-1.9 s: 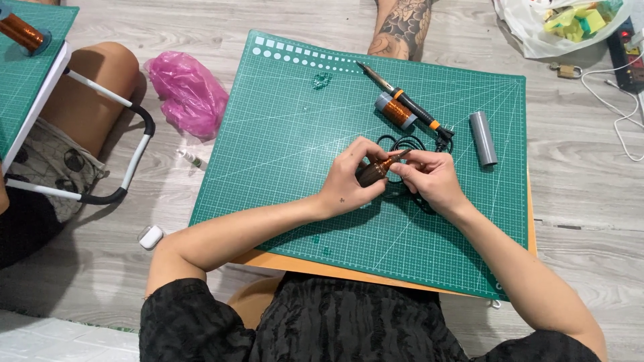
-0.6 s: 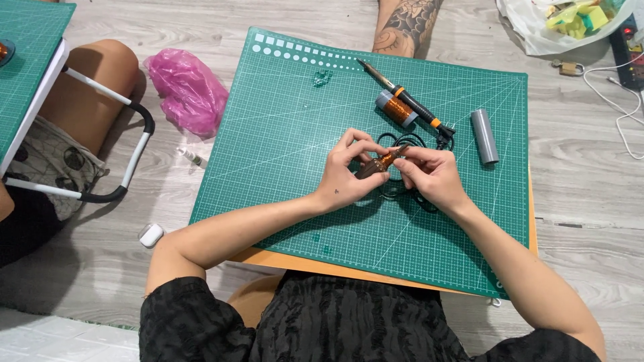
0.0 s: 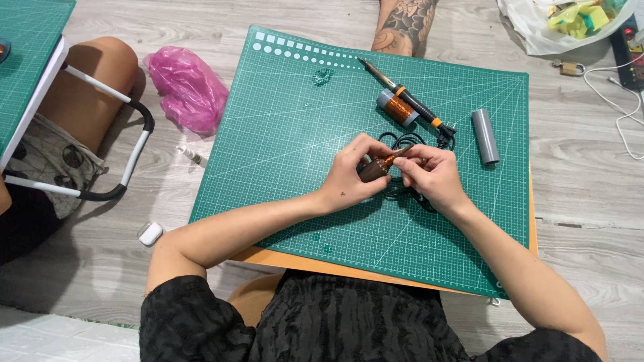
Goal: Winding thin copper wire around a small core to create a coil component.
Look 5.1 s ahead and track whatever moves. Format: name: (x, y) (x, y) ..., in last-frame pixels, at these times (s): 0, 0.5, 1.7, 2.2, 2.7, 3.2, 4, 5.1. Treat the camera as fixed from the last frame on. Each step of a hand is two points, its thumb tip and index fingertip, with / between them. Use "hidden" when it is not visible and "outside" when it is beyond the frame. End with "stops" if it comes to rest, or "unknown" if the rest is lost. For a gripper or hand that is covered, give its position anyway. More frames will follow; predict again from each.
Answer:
left hand: (391, 176)/(393, 152) (391, 174)/(392, 152) (393, 170)/(397, 148) (391, 169)/(397, 146) (390, 168)/(396, 146) (391, 167)/(397, 147) (385, 158)/(399, 144) (388, 163)/(399, 143)

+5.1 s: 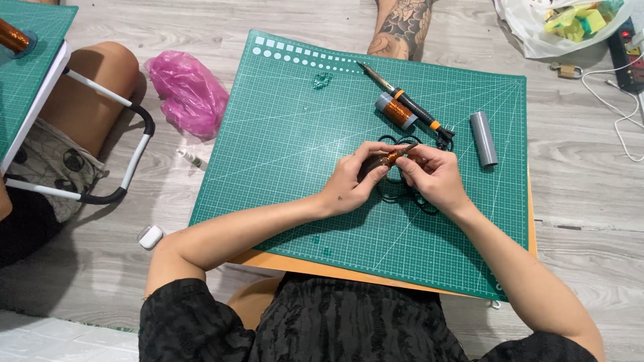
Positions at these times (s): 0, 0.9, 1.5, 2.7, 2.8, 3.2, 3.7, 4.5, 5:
left hand: (387, 165)/(398, 145) (394, 174)/(400, 151) (391, 169)/(398, 146) (389, 169)/(398, 148) (389, 169)/(398, 147) (394, 177)/(396, 151) (389, 170)/(394, 149) (389, 170)/(394, 149) (384, 165)/(394, 147)

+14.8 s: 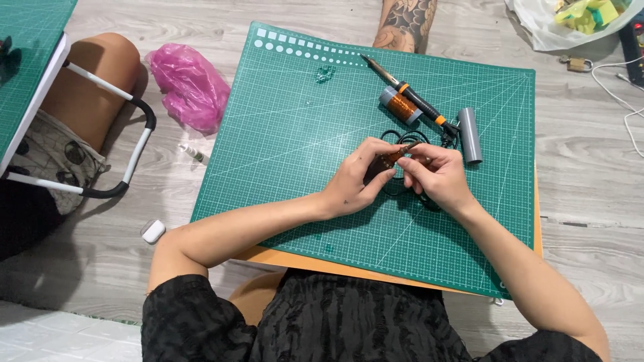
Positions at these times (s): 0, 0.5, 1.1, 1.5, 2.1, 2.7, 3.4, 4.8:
left hand: (394, 167)/(400, 147) (394, 170)/(402, 147) (396, 172)/(403, 149) (394, 169)/(402, 144) (391, 166)/(402, 143) (393, 171)/(401, 143) (388, 163)/(401, 141) (392, 174)/(409, 163)
right hand: (403, 160)/(396, 148) (400, 159)/(400, 151) (402, 160)/(395, 149) (405, 158)/(399, 147) (402, 155)/(401, 151) (405, 155)/(401, 150) (404, 154)/(397, 145) (410, 160)/(410, 160)

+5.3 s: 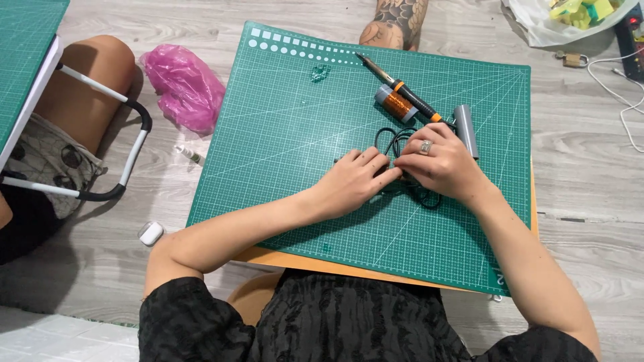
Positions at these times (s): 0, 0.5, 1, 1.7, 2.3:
brown-handled tool with copper coil: (386, 172) (374, 181) (378, 180) (378, 167) (379, 170)
gray plastic tube: (466, 131) (466, 131) (466, 131) (466, 131) (486, 120)
left hand: (382, 172)/(397, 167) (355, 189)/(381, 179) (364, 184)/(381, 179) (371, 171)/(383, 170) (376, 175)/(384, 166)
right hand: (396, 160)/(397, 160) (381, 171)/(382, 172) (392, 164)/(397, 164) (398, 155)/(398, 152) (487, 137)/(497, 103)

